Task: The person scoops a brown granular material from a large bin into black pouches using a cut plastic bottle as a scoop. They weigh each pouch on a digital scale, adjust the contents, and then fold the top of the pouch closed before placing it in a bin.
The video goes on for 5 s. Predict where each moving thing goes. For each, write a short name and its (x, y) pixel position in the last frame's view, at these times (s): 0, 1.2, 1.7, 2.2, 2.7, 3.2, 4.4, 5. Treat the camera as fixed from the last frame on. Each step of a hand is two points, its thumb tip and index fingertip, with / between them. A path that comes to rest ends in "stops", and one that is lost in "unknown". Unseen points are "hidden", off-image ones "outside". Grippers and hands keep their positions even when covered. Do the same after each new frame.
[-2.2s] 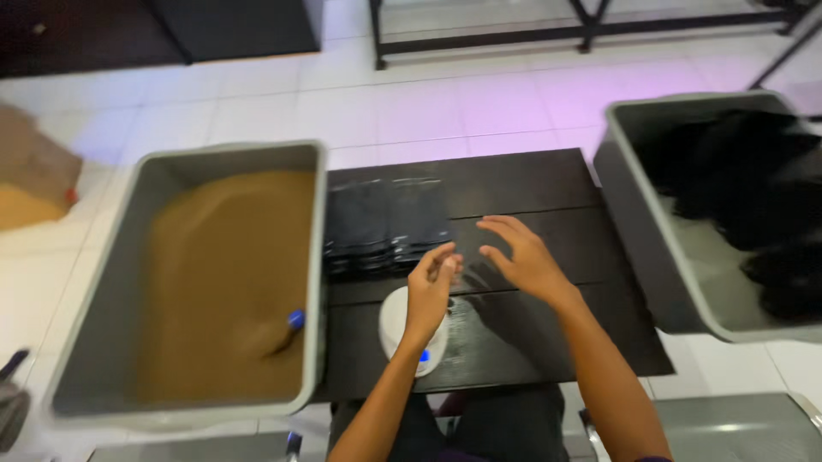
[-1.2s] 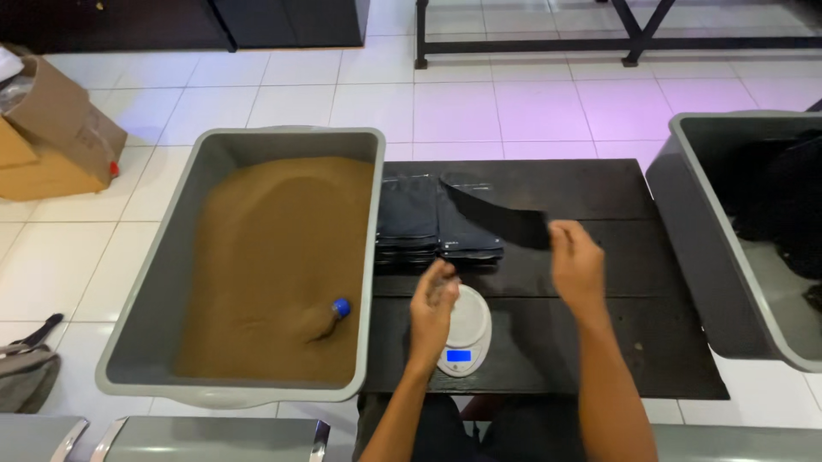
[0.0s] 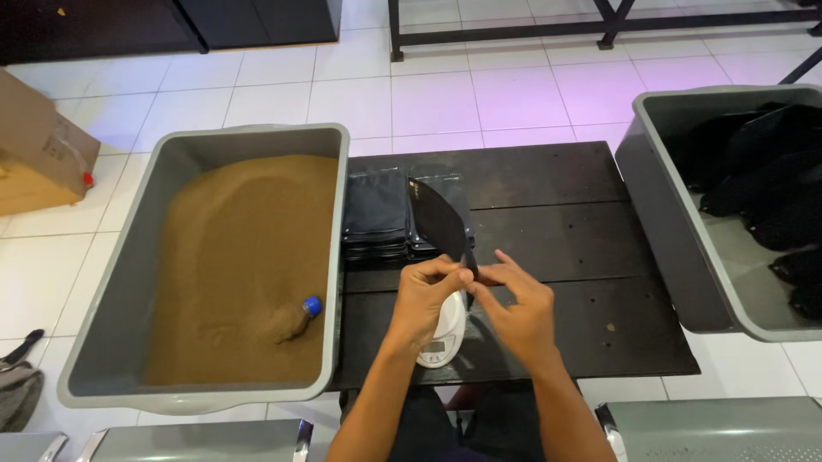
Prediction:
black stand-up pouch: (442, 223) (445, 218) (435, 224) (461, 260) (472, 248) (473, 253) (505, 272) (395, 209)
left hand: (477, 271)/(472, 270) (463, 265)/(458, 239) (486, 262)/(493, 238) (462, 267)/(452, 242) (416, 248)/(400, 237) (398, 251)/(401, 252) (438, 278)/(426, 285) (332, 293)/(287, 242)
right hand: (467, 280)/(473, 271) (506, 254)/(498, 265) (489, 279)/(485, 260) (494, 284)/(495, 266) (500, 279)/(507, 259) (507, 271)/(506, 267) (553, 298)/(546, 286) (453, 235)/(463, 233)

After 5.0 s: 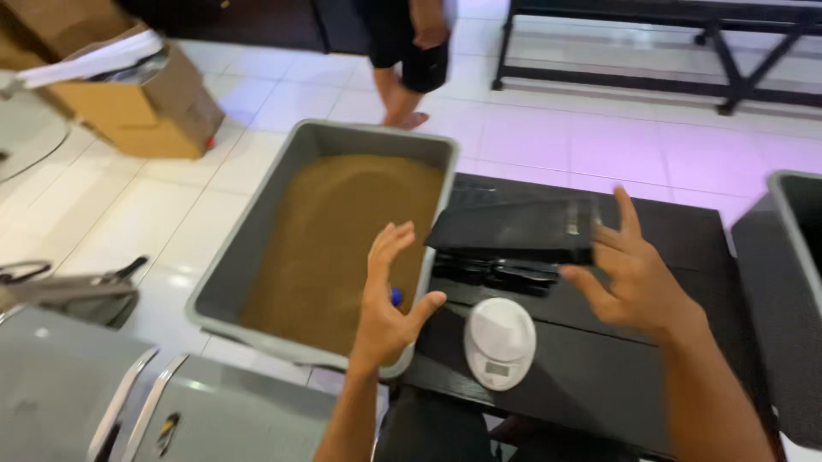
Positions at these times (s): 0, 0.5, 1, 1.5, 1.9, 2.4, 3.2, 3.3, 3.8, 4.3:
black stand-up pouch: (514, 230) (299, 265) (263, 248) (310, 247) (323, 255) (313, 250) (287, 250) (295, 251) (319, 256) (313, 250)
cut plastic bottle scoop with blue cap: (392, 298) (392, 298) (379, 292) (386, 200) (339, 211) (350, 195) (363, 253) (371, 237) (347, 197) (336, 184)
left hand: (442, 292)/(412, 237) (332, 307)/(299, 226) (292, 258)/(240, 219) (332, 292)/(292, 219) (339, 296)/(306, 224) (334, 290)/(271, 218) (329, 285)/(256, 216) (332, 291)/(267, 217) (340, 301)/(295, 222) (335, 286)/(286, 222)
right hand: (564, 267)/(573, 268) (331, 250)/(310, 222) (393, 313)/(398, 292) (421, 215)/(406, 184) (381, 206)/(361, 188) (384, 183)/(372, 180) (383, 260)/(377, 243) (395, 242)/(388, 224) (381, 202)/(370, 175) (383, 158)/(356, 167)

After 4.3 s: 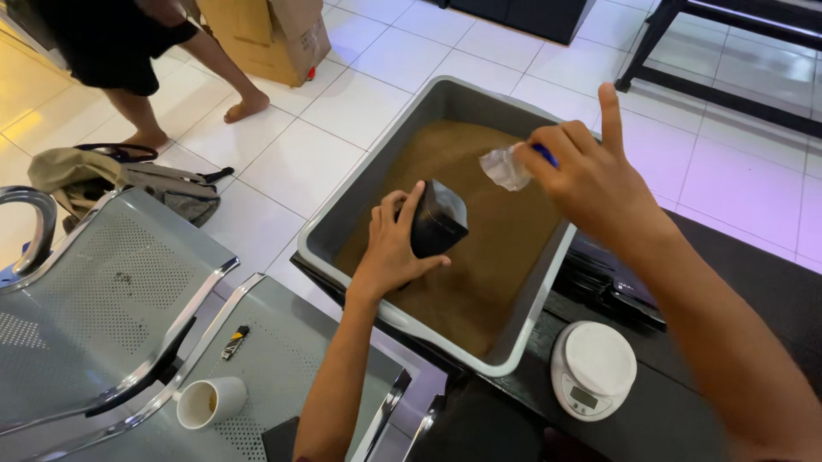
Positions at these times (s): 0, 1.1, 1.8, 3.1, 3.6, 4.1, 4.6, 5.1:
cut plastic bottle scoop with blue cap: (512, 164) (522, 185) (496, 172) (514, 173) (490, 170) (489, 266) (491, 255) (508, 164)
right hand: (559, 147)/(528, 150) (544, 202)/(537, 169) (536, 171)/(510, 165) (537, 186)/(536, 154) (530, 170)/(505, 164) (511, 247)/(501, 243) (508, 260)/(498, 239) (530, 177)/(529, 146)

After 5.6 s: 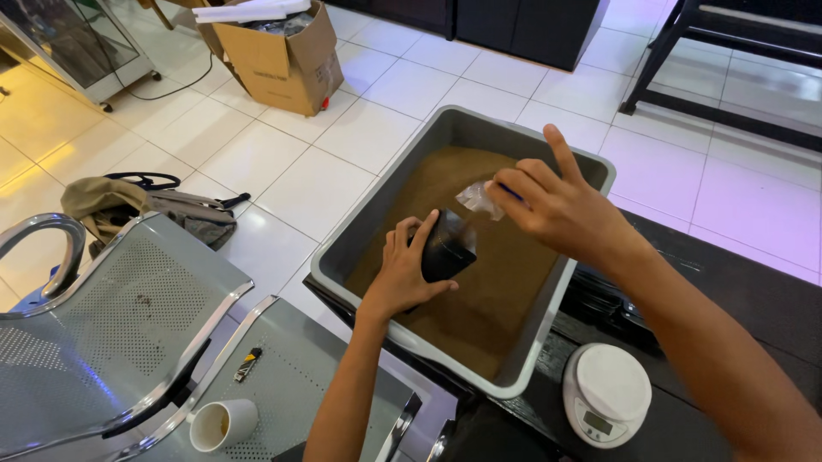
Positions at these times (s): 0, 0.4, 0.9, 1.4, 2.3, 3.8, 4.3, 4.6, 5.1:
black stand-up pouch: (447, 248) (443, 241) (443, 239) (446, 242) (438, 237) (444, 244) (436, 236) (436, 235) (442, 240)
cut plastic bottle scoop with blue cap: (485, 196) (479, 275) (486, 261) (498, 198) (465, 268) (486, 184) (457, 296) (464, 296) (515, 189)
left hand: (456, 294)/(436, 212) (454, 287)/(429, 207) (455, 283)/(428, 204) (455, 286)/(432, 208) (451, 277)/(419, 201) (455, 287)/(428, 209) (450, 275)/(417, 199) (451, 272)/(416, 198) (453, 281)/(424, 204)
right hand: (524, 197)/(497, 193) (504, 263)/(495, 257) (500, 271)/(490, 248) (522, 207)/(517, 180) (480, 267)/(471, 258) (526, 189)/(501, 178) (471, 289)/(466, 293) (478, 298)/(479, 281) (537, 203)/(533, 172)

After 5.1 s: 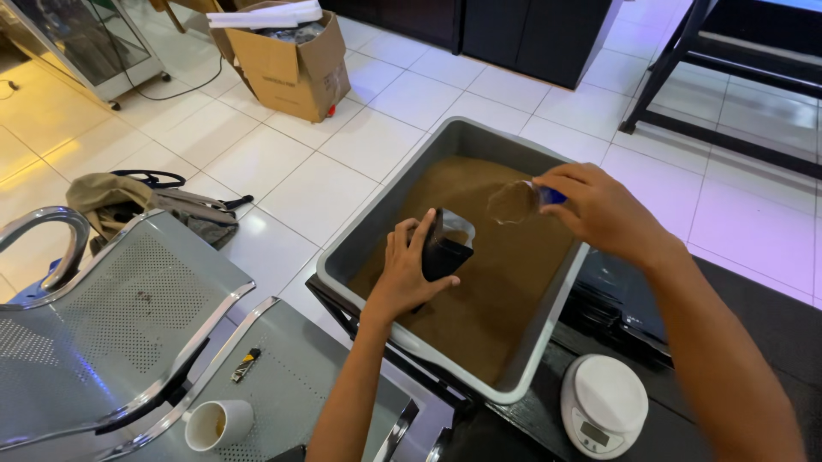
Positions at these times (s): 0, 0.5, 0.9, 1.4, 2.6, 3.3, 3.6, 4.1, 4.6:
black stand-up pouch: (447, 246) (445, 251) (436, 247) (449, 243) (748, 459) (739, 452) (646, 390) (615, 388) (615, 388)
cut plastic bottle scoop with blue cap: (520, 200) (489, 194) (462, 305) stops
left hand: (457, 287)/(431, 211) (458, 289)/(433, 212) (456, 275)/(418, 202) (496, 262)/(407, 199) (724, 429)/(733, 425) (714, 410)/(728, 409) (614, 377)/(623, 374) (537, 362)/(544, 353) (546, 366)/(552, 361)
right hand: (541, 214)/(539, 184) (521, 206)/(501, 191) (472, 298)/(480, 268) (476, 271)/(481, 261) outside outside (667, 416)/(674, 416) (682, 428)/(678, 414) (677, 427)/(675, 416)

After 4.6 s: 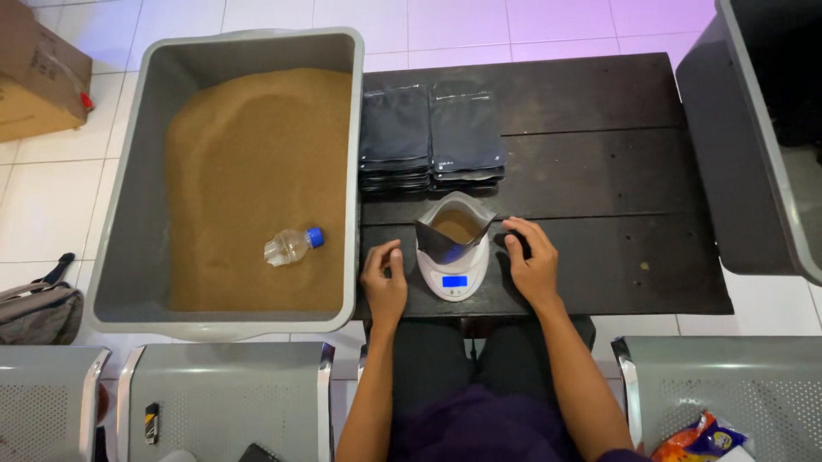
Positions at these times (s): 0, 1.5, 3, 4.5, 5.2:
black stand-up pouch: (453, 231) (364, 209) (460, 229) (439, 225) (353, 223)
left hand: (393, 249)/(398, 241) (370, 239)/(370, 222) (429, 241)/(433, 228) (412, 239)/(411, 237) (381, 241)/(374, 231)
right hand: (508, 232)/(504, 224) (406, 238)/(416, 173) (479, 236)/(478, 234) (480, 238)/(478, 236) (403, 253)/(405, 187)

